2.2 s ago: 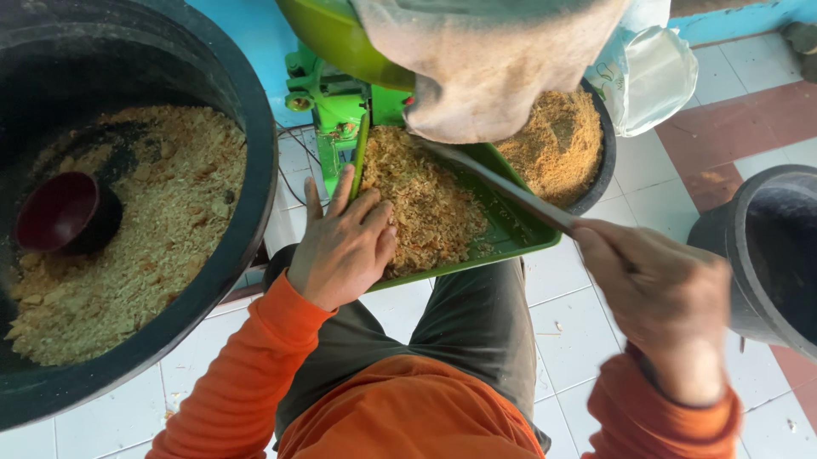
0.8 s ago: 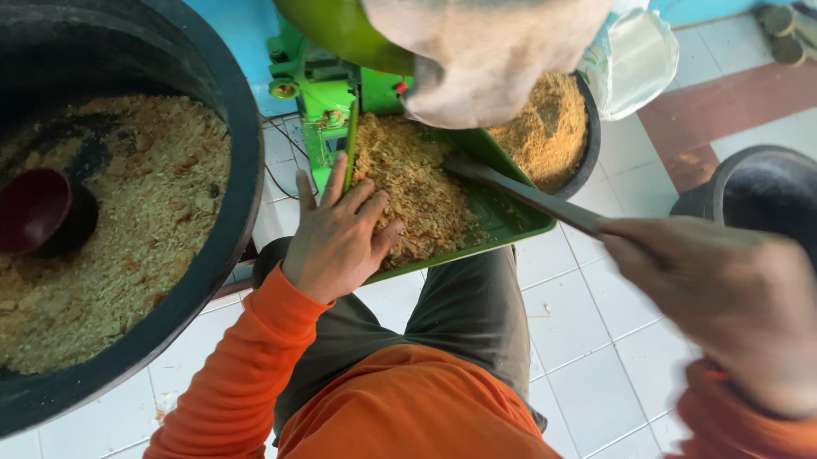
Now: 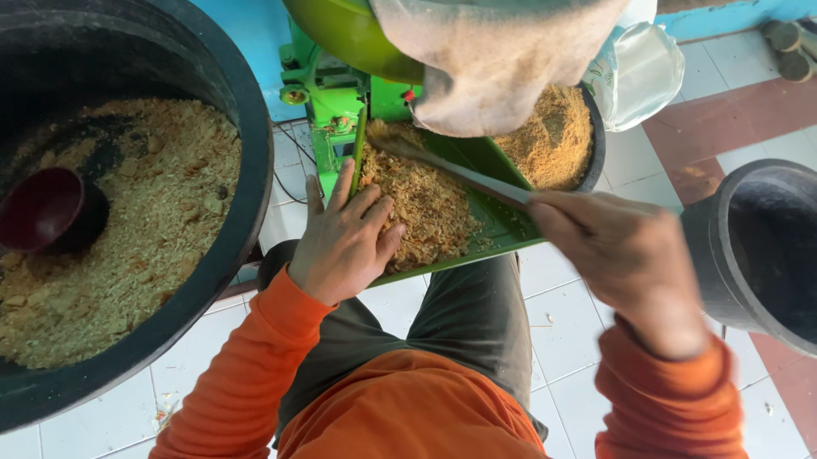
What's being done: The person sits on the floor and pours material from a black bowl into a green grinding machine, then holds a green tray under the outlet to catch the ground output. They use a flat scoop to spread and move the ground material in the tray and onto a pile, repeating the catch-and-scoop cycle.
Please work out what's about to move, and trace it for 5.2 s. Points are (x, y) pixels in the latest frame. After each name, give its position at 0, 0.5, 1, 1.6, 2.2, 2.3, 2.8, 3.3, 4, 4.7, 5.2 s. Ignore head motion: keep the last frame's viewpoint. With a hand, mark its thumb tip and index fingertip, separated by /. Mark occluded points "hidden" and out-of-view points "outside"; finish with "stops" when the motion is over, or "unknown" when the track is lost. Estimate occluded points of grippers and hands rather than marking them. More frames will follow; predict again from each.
long wooden spatula: (475, 179) (474, 185) (460, 180) (522, 201) (473, 170) (489, 183) (480, 165) (457, 174) (465, 190) (502, 175) (572, 236)
left hand: (396, 231)/(385, 206) (395, 230)/(385, 204) (396, 230)/(385, 202) (395, 230)/(383, 209) (394, 231)/(383, 208) (396, 230)/(385, 205) (397, 228)/(385, 200) (395, 230)/(384, 204) (393, 230)/(385, 201) (396, 231)/(386, 196) (407, 171)/(398, 136)
right hand: (544, 213)/(545, 199) (507, 215)/(508, 203) (480, 216)/(484, 201) (589, 256)/(589, 238) (500, 207)/(501, 187) (544, 236)/(545, 217) (508, 199)/(509, 181) (485, 208)/(484, 189) (494, 223)/(497, 208) (544, 215)/(546, 197) (643, 292)/(643, 265)

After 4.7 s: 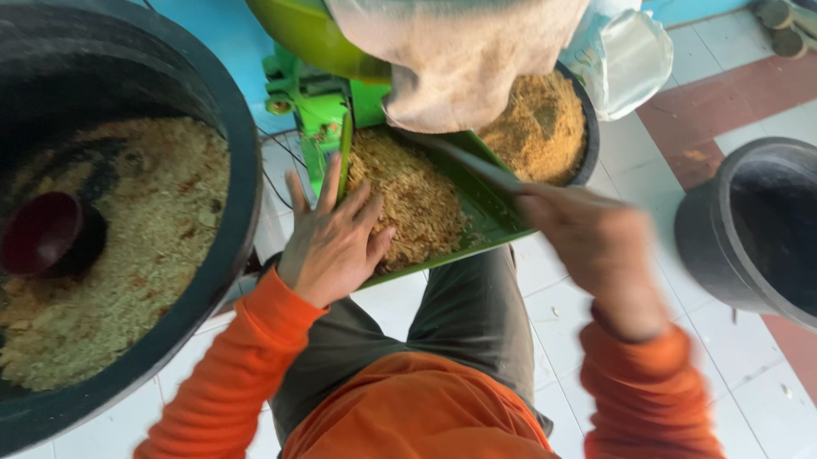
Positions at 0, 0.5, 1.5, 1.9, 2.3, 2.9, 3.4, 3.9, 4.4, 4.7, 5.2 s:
long wooden spatula: (485, 170) (558, 226) (601, 231) (490, 183) (461, 164) (444, 186) (512, 198) (503, 174) (534, 211) (520, 180) (506, 206)
left hand: (386, 233)/(375, 198) (396, 173)/(385, 138) (388, 260)/(384, 240) (353, 252)/(363, 245) (355, 234)/(357, 229) (349, 241)/(362, 232) (349, 237)/(355, 238) (369, 169)/(373, 167) (373, 243)/(369, 249) (387, 212)/(383, 211) (392, 259)/(410, 258)
right hand: (529, 207)/(531, 189) (632, 278)/(630, 251) (697, 291)/(677, 259) (528, 227)/(530, 210) (481, 195)/(481, 177) (476, 223)/(474, 206) (573, 251)/(575, 236) (582, 225)/(586, 206) (597, 256)/(601, 239) (595, 224)/(600, 209) (546, 246)/(547, 219)

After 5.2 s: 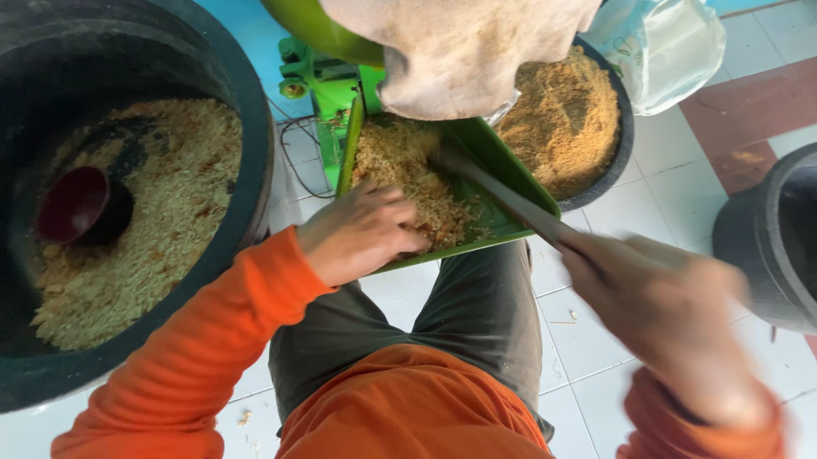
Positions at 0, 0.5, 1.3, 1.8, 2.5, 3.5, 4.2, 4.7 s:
long wooden spatula: (513, 200) (580, 199) (608, 221) (509, 187) (473, 160) (458, 164) (453, 165) (470, 158)
left hand: (397, 249)/(417, 249) (429, 197)/(426, 191) (415, 208)/(435, 195) (364, 251)/(378, 246) (361, 238)/(357, 248) stops
right hand: (553, 245)/(556, 217) (676, 267)/(679, 239) (742, 305)/(730, 279) (530, 218)/(533, 200) (499, 192)/(506, 182) (481, 215)/(487, 196) (478, 205)/(479, 181) (500, 199)/(501, 180)

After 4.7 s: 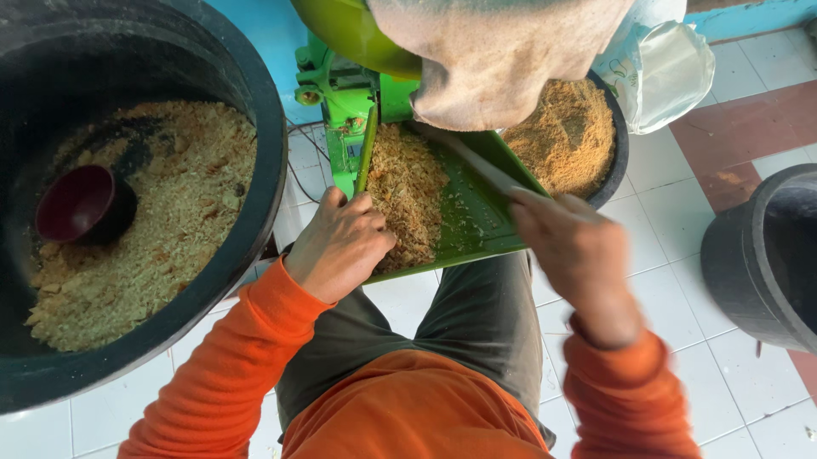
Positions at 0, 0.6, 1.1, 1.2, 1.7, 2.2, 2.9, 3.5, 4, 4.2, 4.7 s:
long wooden spatula: (485, 168) (469, 170) (554, 196) (594, 231) (476, 203) (481, 207) (488, 189) (458, 175) (554, 218) (555, 240) (528, 201)
left hand: (375, 243)/(371, 254) (375, 243)/(373, 255) (377, 245)/(375, 256) (379, 243)/(376, 254) (379, 243)/(374, 255) (376, 245)/(372, 257) (373, 243)/(371, 256) (374, 241)/(375, 252) (388, 184)/(394, 153) (385, 184)/(380, 175) (400, 225)/(396, 207)
right hand: (514, 208)/(515, 190) (497, 222)/(499, 201) (651, 262)/(646, 238) (691, 287)/(678, 258) (516, 247)/(516, 226) (519, 257)/(515, 237) (515, 237)/(519, 217) (478, 215)/(484, 199) (626, 277)/(627, 257) (641, 303)/(640, 283) (553, 232)/(555, 217)

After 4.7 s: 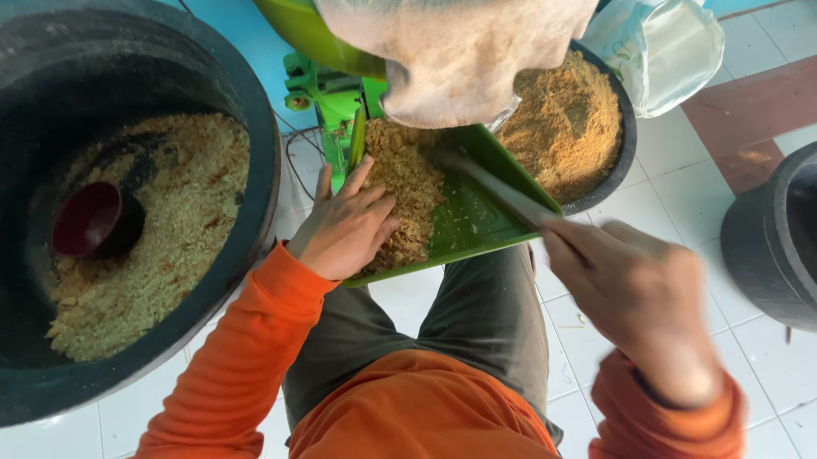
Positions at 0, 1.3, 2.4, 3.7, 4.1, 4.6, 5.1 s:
long wooden spatula: (508, 195) (431, 180) (484, 190) (529, 198) (460, 162) (499, 175) (478, 192)
left hand: (391, 225)/(387, 207) (410, 239)/(396, 210) (411, 240)/(399, 217) (415, 240)/(397, 223) (412, 239)/(392, 229) (389, 227)/(386, 206) (470, 206)/(473, 160)
right hand: (534, 225)/(536, 210) (475, 233)/(478, 213) (550, 242)/(549, 218) (609, 257)/(610, 228) (483, 208)/(488, 183) (588, 212)/(583, 200) (517, 229)/(537, 212)

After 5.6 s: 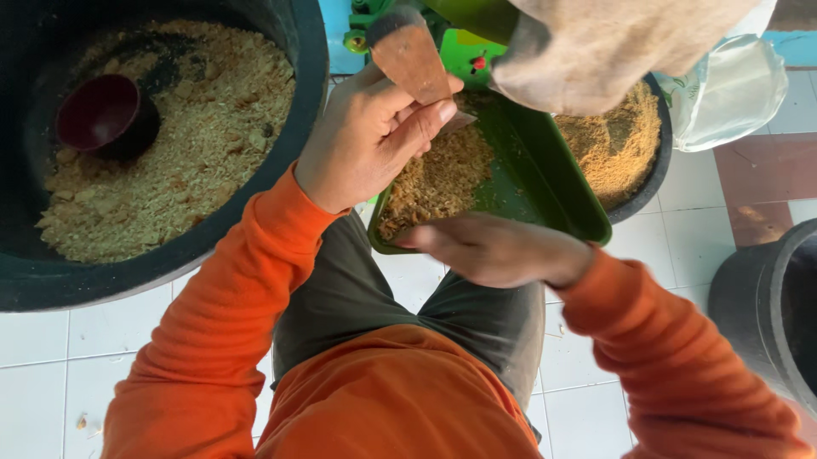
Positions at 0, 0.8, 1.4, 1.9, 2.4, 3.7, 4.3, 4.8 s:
long wooden spatula: (421, 74) (406, 60) (396, 96) (386, 123) (384, 147) (377, 128) (397, 144) (586, 212)
left hand: (446, 113)/(455, 90) (438, 94)/(442, 73) (436, 116)/(439, 115) (420, 146)/(435, 124) (416, 152)/(422, 128) (422, 140)/(414, 115) (440, 158)/(433, 138) (546, 208)/(561, 179)
right hand: (429, 240)/(421, 244) (467, 182)/(441, 209) (477, 213)/(459, 207) (496, 201)/(497, 188) (497, 177)/(497, 158) (473, 144)/(473, 127) (523, 168)/(528, 160) (583, 326)/(683, 247)

